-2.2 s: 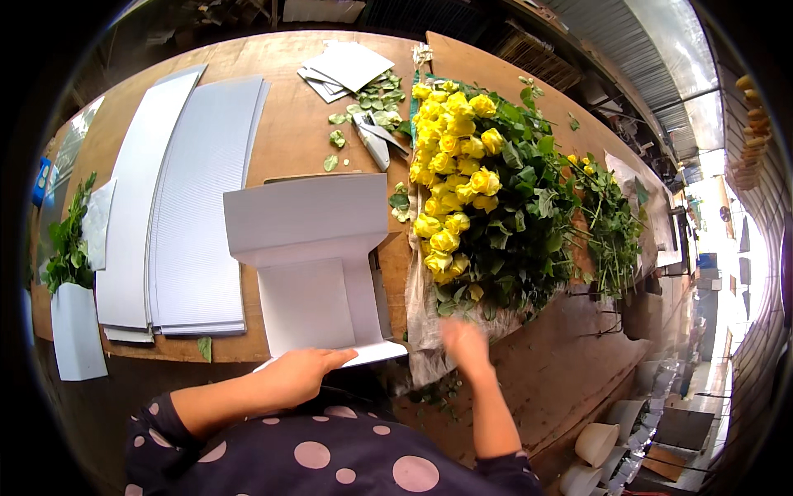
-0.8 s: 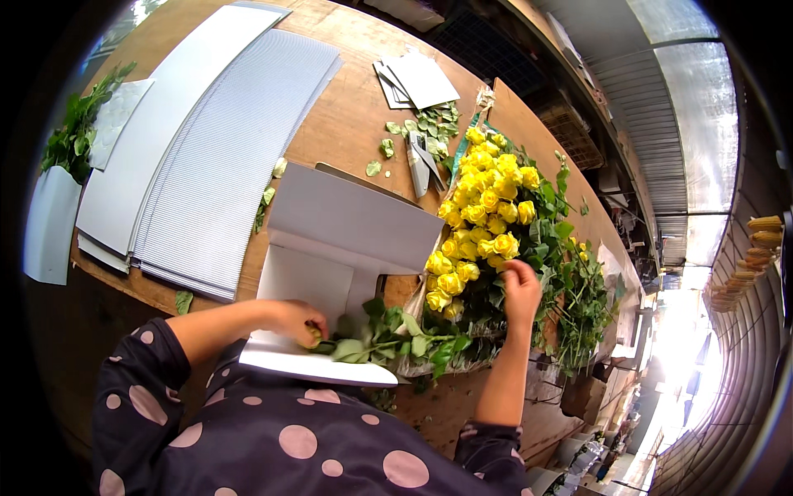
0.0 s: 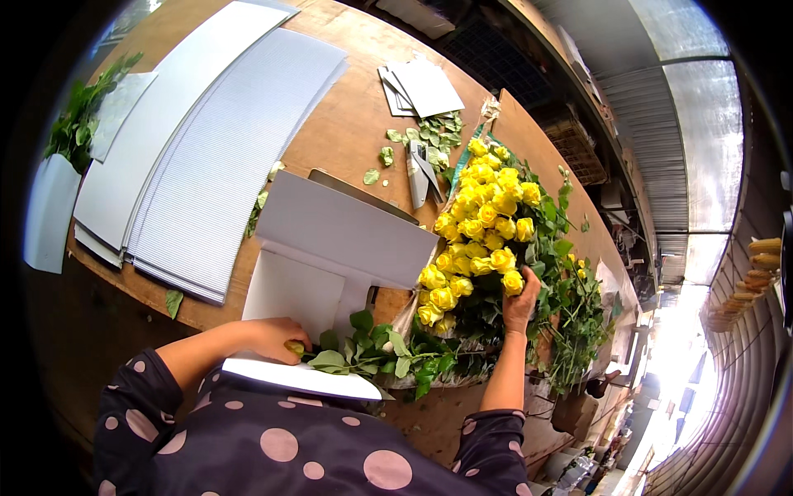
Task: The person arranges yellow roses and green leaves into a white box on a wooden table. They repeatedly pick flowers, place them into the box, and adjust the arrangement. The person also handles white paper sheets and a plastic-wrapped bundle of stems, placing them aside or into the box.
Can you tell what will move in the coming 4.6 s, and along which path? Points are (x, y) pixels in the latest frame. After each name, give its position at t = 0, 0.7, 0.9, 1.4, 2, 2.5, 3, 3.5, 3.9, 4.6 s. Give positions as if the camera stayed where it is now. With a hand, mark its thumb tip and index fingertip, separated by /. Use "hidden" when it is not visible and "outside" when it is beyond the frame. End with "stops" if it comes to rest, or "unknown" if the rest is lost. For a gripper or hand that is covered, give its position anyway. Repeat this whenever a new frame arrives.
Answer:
single yellow rose stem: (347, 355) (349, 351) (340, 348) (315, 356) (309, 353) stops
pair of yellow roses: (509, 272) (633, 351) (479, 333) (301, 316) (289, 321) (287, 317) (289, 321) (284, 317) (282, 312) (283, 310)
pair of yellow roses: (524, 229) (524, 229) (524, 229) (524, 229) (524, 229) (524, 229) (524, 229) (524, 229) (527, 232) (572, 278)
left hand: (296, 363)/(307, 350) (291, 355)/(304, 343) (288, 352)/(296, 332) (280, 352)/(275, 313) (251, 313)/(250, 296) (279, 332)/(288, 303) (281, 330)/(292, 321) (280, 347)/(283, 325) (274, 353)/(278, 327) (275, 351)/(280, 326)
right hand: (511, 283)/(525, 269) (628, 349)/(649, 339) (475, 347)/(487, 325) (309, 331)/(312, 300) (301, 336)/(304, 311) (297, 334)/(302, 311) (300, 348)/(302, 346) (301, 351)/(307, 352) (515, 255)/(514, 248) (561, 271)/(569, 266)

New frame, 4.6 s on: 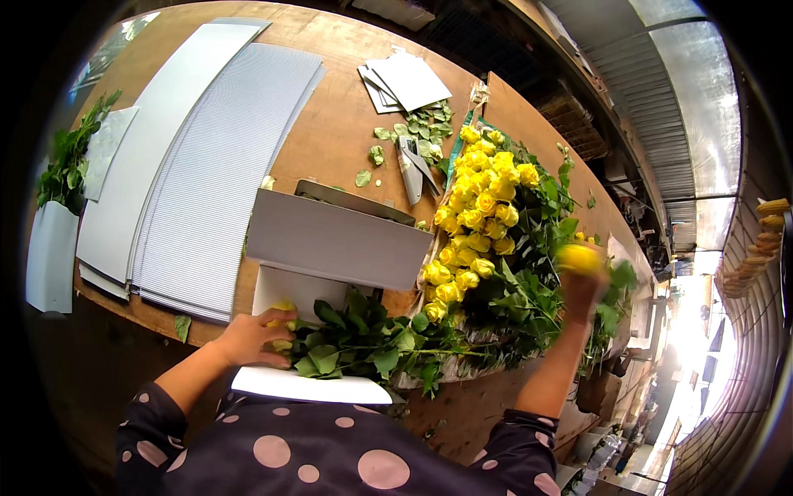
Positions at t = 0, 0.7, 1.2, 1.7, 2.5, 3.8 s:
pair of yellow roses: (580, 260) (587, 326) (324, 306) (313, 289) (319, 294) (294, 289)
left hand: (285, 365)/(287, 340) (286, 364)/(289, 340) (297, 366)/(306, 334) (298, 365)/(309, 326) (302, 364)/(313, 327) (291, 364)/(301, 326)
right hand: (568, 254)/(576, 248) (584, 320)/(583, 310) (344, 318)/(335, 306) (324, 305)/(325, 275) (332, 308)/(321, 270) (324, 298)/(319, 277)

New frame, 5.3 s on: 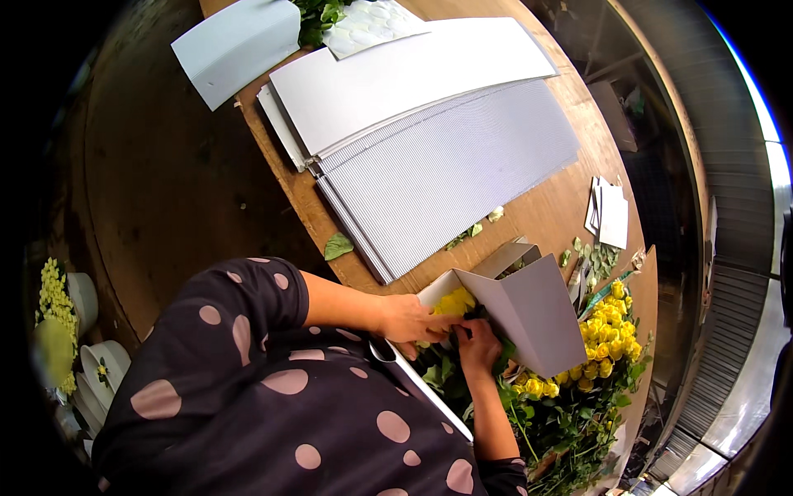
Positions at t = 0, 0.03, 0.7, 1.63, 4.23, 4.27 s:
pair of yellow roses: (431, 332) (432, 333) (429, 328) (431, 326) (471, 364) (471, 364)
pair of yellow roses: (456, 304) (457, 303) (451, 296) (447, 295) (519, 352) (519, 352)
white corrugated paper sheet: (403, 77) (403, 77) (403, 77) (403, 77) (447, 164) (474, 179)
left hand: (408, 356)/(441, 339) (408, 356)/(441, 339) (404, 354)/(438, 338) (402, 350)/(437, 328) (445, 61)/(468, 90) (465, 57)/(489, 81)
right hand: (458, 326)/(464, 324) (459, 326)/(464, 324) (470, 315)/(473, 305) (462, 316)/(465, 309) (562, 280)/(570, 252) (571, 298)/(586, 270)

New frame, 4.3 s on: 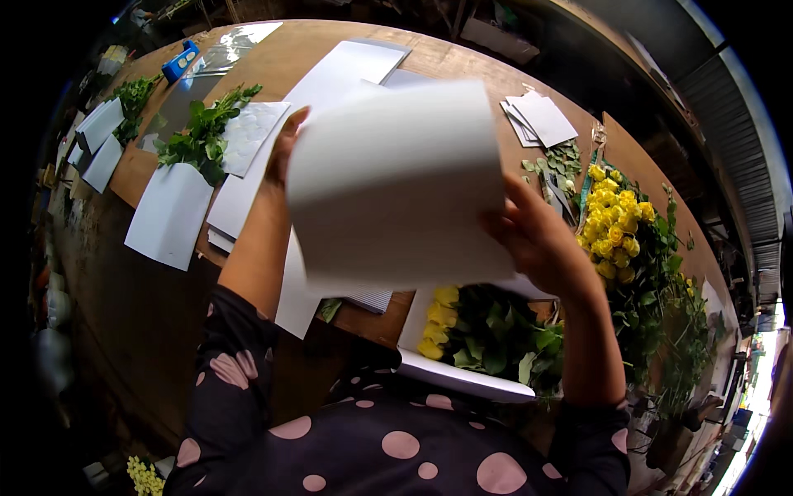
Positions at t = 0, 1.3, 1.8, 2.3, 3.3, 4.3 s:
white corrugated paper sheet: (396, 186) (507, 263) (502, 261) (492, 259) stops
bunch of three yellow roses: hidden hidden hidden hidden (604, 301) (586, 299)
left hand: (299, 117)/(333, 114) (467, 361)/(492, 324) (464, 358)/(486, 332) (459, 358)/(482, 329) stops
right hand: (480, 216)/(478, 184) (500, 363)/(515, 373) (492, 363)/(506, 373) (610, 311)/(608, 304) (610, 314)/(615, 301) (590, 318)/(595, 290)

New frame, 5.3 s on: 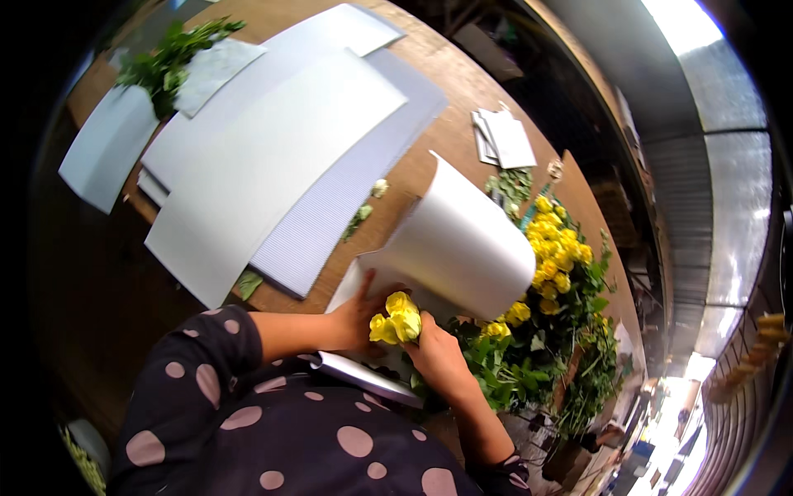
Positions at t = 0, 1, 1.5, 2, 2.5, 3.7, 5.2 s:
bunch of three yellow roses: (396, 320) (381, 311) (372, 321) (363, 330) (371, 325) (356, 328) (360, 333)
small bunch of yellow roses: hidden hidden hidden hidden (519, 306) (514, 323) (388, 299)
left hand: (386, 352)/(408, 319) (354, 362)/(361, 351) (350, 363)/(357, 353) (336, 322)/(331, 312) (358, 352)/(361, 339) (354, 347)/(356, 338) (355, 342)/(374, 330)
right hand: (406, 348)/(422, 308) (375, 360)/(376, 355) (389, 354)/(377, 339) (383, 356)/(374, 342) (397, 315)/(406, 304) (527, 333)/(525, 317) (397, 312)/(395, 299)

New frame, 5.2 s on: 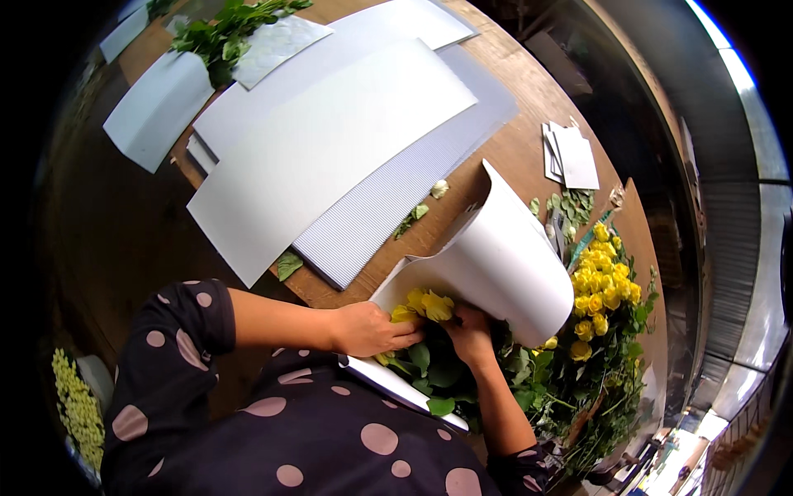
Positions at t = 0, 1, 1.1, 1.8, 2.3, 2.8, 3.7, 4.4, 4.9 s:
white corrugated paper sheet: (496, 267) (496, 267) (496, 267) (496, 267) (496, 267) (496, 267) (573, 298) (437, 348) (424, 332)
small bunch of yellow roses: (431, 305) (427, 287) (423, 287) (418, 293) (421, 290) (427, 290) hidden hidden hidden
left hand: (389, 344)/(412, 335) (394, 345)/(411, 334) (392, 347)/(409, 334) (409, 319)/(420, 318) (412, 309)/(425, 310) (409, 329)/(425, 315) (396, 345)/(415, 320) (398, 312)/(409, 301) (458, 375)/(418, 381)
right hand: (438, 320)/(439, 307) (452, 309)/(452, 295) (448, 308)/(450, 297) (445, 308)/(448, 296) (446, 319)/(448, 304) (418, 351)/(415, 346) (605, 350)/(598, 301) (419, 343)/(441, 294) (423, 336)/(438, 288)

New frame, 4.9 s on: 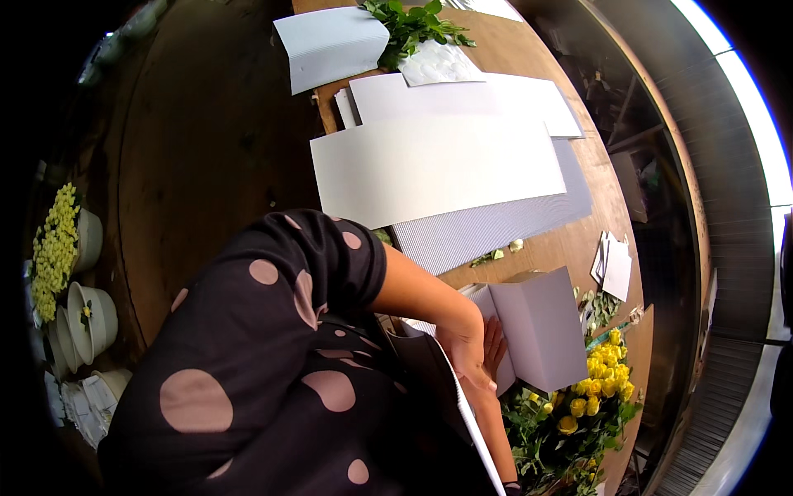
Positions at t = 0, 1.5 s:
left hand: (491, 390)/(444, 388) (416, 374)/(412, 372)
right hand: (450, 359)/(483, 324) (622, 389)/(626, 380)

